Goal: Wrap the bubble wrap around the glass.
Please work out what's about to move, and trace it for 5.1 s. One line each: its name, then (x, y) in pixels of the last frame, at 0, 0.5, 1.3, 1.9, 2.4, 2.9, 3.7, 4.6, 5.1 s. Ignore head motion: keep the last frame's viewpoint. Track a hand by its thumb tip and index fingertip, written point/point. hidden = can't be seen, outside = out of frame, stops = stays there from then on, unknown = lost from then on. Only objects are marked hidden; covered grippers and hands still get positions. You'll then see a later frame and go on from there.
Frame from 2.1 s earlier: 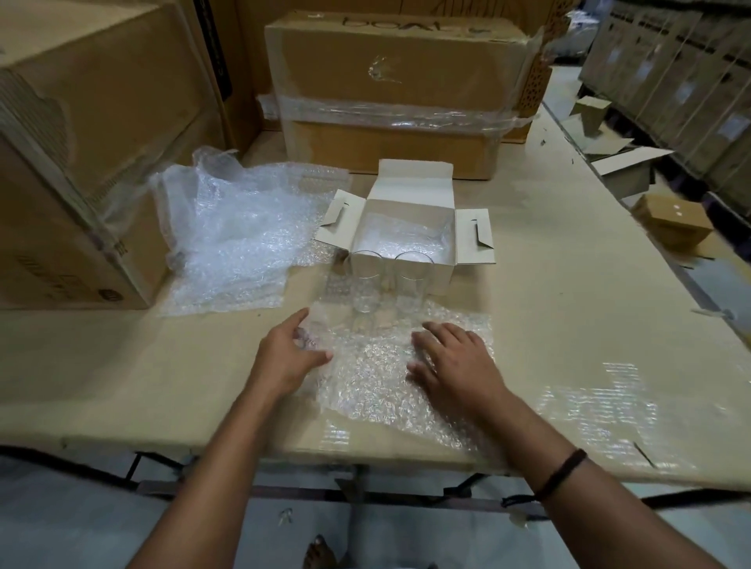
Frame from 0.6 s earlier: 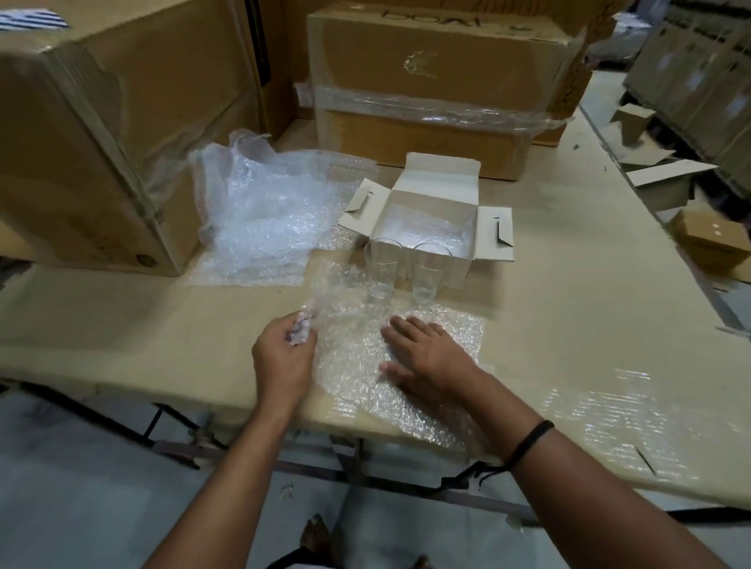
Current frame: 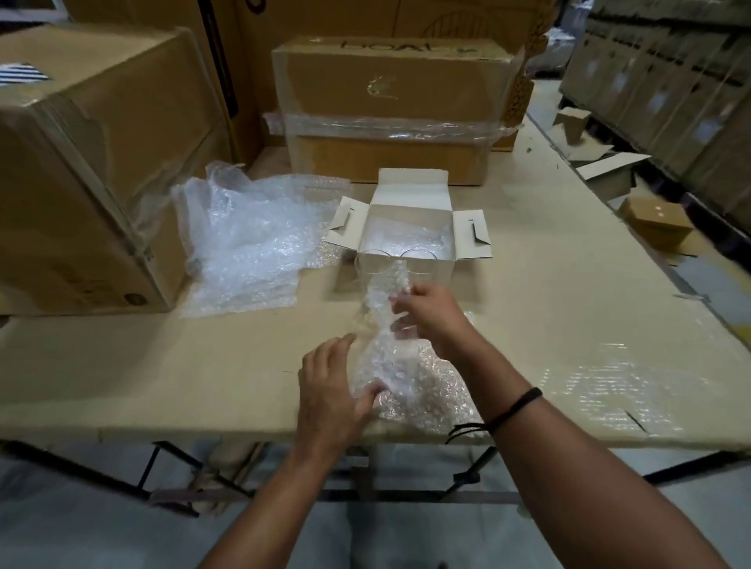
clear drinking glass: (375, 277) (375, 277) (375, 277) (375, 277) (375, 277) (371, 277) (399, 327) (395, 323) (398, 319)
bubble wrap sheet: (401, 358) (420, 367) (423, 362) (423, 359) (395, 352) (445, 308) (403, 286) (394, 311) (396, 324)
left hand: (374, 386)/(359, 343) (379, 399)/(390, 367) (403, 362)/(375, 326) (419, 377)/(414, 373) (356, 350)/(374, 347) (377, 309)/(352, 273) (422, 351)/(405, 331) (411, 347)/(403, 323) (412, 347)/(404, 317)
right hand: (396, 306)/(393, 304) (448, 327)/(465, 289) (423, 320)/(440, 300) (438, 341)/(424, 315) (416, 351)/(399, 320) (441, 321)/(443, 317) (431, 302)/(419, 299) (432, 314)/(397, 303) (417, 311)/(396, 310)

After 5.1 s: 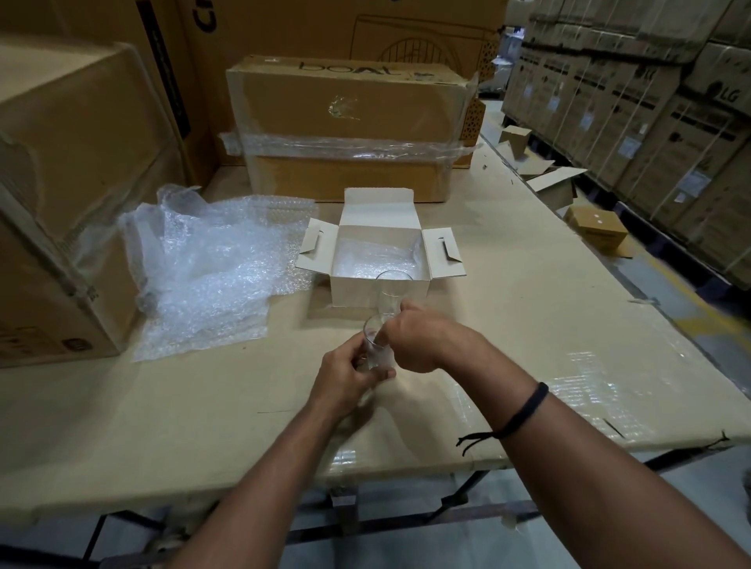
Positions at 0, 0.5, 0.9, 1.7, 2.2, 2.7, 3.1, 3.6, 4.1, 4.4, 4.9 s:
clear drinking glass: (379, 345) (333, 311) (329, 300) stops
bubble wrap sheet: (378, 352) (333, 316) (329, 304) stops
bubble wrap sheet: hidden hidden hidden (220, 255) (205, 266) (290, 348) (339, 358) (367, 378) (362, 382) (393, 388) (401, 372)
left hand: (395, 374)/(385, 342) (354, 337)/(335, 314) (343, 325)/(329, 303) (211, 235)/(204, 232) (170, 252)/(183, 258) (291, 389)/(281, 410) (296, 374)/(298, 351) (326, 398)/(314, 363) (288, 400)/(289, 393) (335, 407)/(343, 387) (362, 432)/(379, 384)
right hand: (399, 336)/(375, 336) (401, 351)/(405, 342) (389, 356)/(401, 358) (388, 352)/(398, 350) (389, 354)/(400, 353) (387, 330)/(381, 353) (389, 361)/(381, 353) (412, 347)/(424, 314) (366, 377)/(370, 350) (312, 345)/(340, 336) (396, 323)/(382, 325)

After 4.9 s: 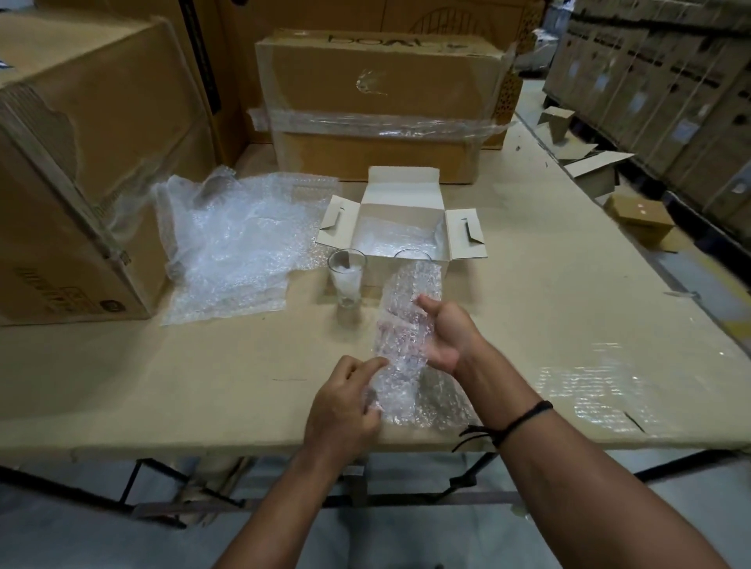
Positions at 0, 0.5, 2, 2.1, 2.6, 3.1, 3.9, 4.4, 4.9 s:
clear drinking glass: (347, 277) (347, 277) (347, 277) (347, 277) (347, 277) (347, 277) (351, 315) (340, 326) (349, 320)
bubble wrap sheet: (347, 282) (347, 282) (347, 282) (347, 282) (347, 282) (347, 282) (350, 326) hidden hidden
bubble wrap sheet: (413, 350) (444, 353) (393, 353) (396, 365) (380, 365) (361, 365) (411, 257) (338, 298) (337, 289)
left hand: (370, 405)/(389, 359) (417, 410)/(411, 359) (340, 403)/(365, 381) (340, 397)/(365, 386) (347, 377)/(353, 366) (338, 361)/(345, 351) (364, 338)/(350, 320) stops
right hand: (412, 302)/(398, 304) (458, 311)/(465, 317) (413, 338)/(415, 329) (417, 346)/(436, 327) (391, 370)/(366, 334) (389, 381)/(378, 359) (403, 262)/(398, 258) (367, 298)/(355, 299) (361, 284)/(336, 273)

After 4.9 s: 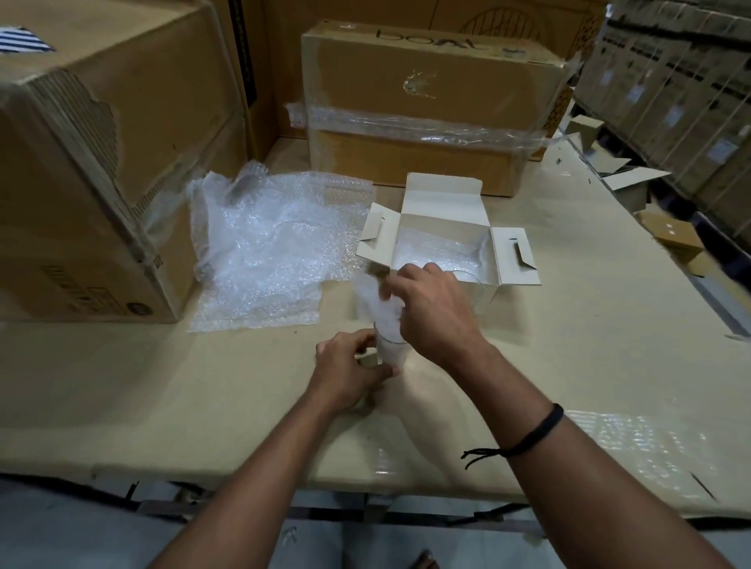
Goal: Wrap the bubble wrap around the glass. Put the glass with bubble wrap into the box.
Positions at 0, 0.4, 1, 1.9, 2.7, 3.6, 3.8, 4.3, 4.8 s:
clear drinking glass: (392, 346) (393, 348) (393, 348) (398, 336) (453, 221) (428, 253) (421, 254) stops
bubble wrap sheet: (386, 314) (389, 333) (389, 334) (397, 331) (456, 211) (430, 245) (422, 247) stops
left hand: (403, 369)/(388, 347) (405, 369)/(387, 344) (403, 368)/(391, 342) (400, 367)/(393, 344) (398, 334)/(380, 314) (400, 332)/(380, 311) (399, 333)/(380, 309) (309, 286)/(315, 276) (267, 227)/(269, 228)
right hand: (410, 309)/(383, 295) (415, 325)/(379, 323) (423, 332)/(391, 333) (401, 333)/(396, 298) (461, 203)/(468, 212) (424, 237)/(443, 255) (443, 220)/(456, 238) (375, 339)/(379, 322) (363, 340)/(374, 324)

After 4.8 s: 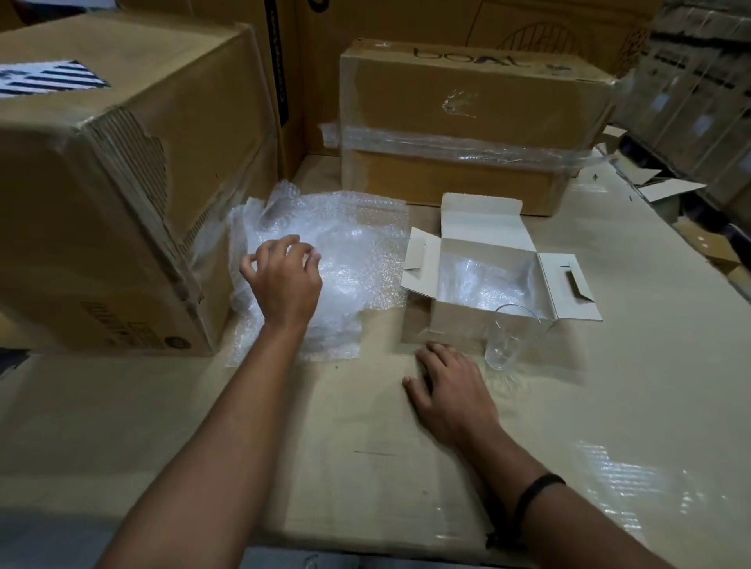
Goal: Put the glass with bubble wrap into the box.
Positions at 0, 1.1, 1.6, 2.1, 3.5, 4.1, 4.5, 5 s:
bubble wrap sheet: (307, 282) (397, 380) (424, 398) (460, 427) (442, 430) (480, 449) (486, 442) (514, 443)
left hand: (308, 257)/(309, 257) (377, 377)/(367, 345) (405, 368)/(403, 374) (422, 368)/(403, 375) (359, 420)/(359, 415) (385, 451)/(418, 405) (434, 475)/(422, 417) (495, 464)/(462, 421)
right hand: (409, 379)/(418, 359) (420, 398)/(434, 408) (458, 396)/(458, 389) (522, 414)/(511, 402) (493, 414)/(493, 398) (437, 346)/(435, 368) (477, 397)/(479, 364) (545, 425)/(550, 400)

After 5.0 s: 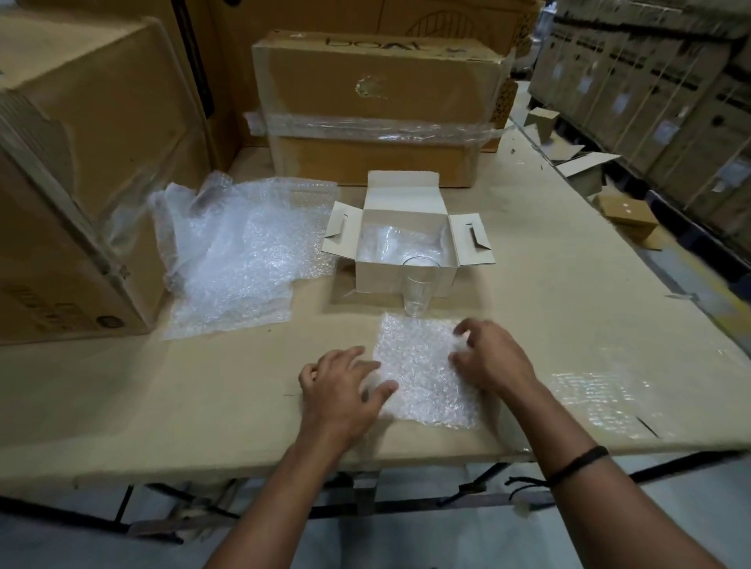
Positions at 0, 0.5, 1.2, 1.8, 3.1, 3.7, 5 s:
clear drinking glass: (419, 286) (419, 286) (419, 286) (419, 286) (422, 285) (418, 287) (387, 280)
bubble wrap sheet: (422, 370) (414, 379) (420, 371) (400, 377) (416, 256) (420, 275) (387, 288)
left hand: (395, 380)/(379, 358) (379, 381)/(386, 378) (412, 397)/(403, 388) (368, 373)/(379, 368) (424, 303)/(406, 281) (424, 302)/(407, 285) (388, 296)/(371, 277)
right hand: (451, 354)/(456, 334) (376, 315)/(415, 342) (447, 348)/(446, 312) (418, 383)/(406, 359) (450, 264)/(426, 246) (451, 269)/(411, 253) (437, 317)/(432, 297)

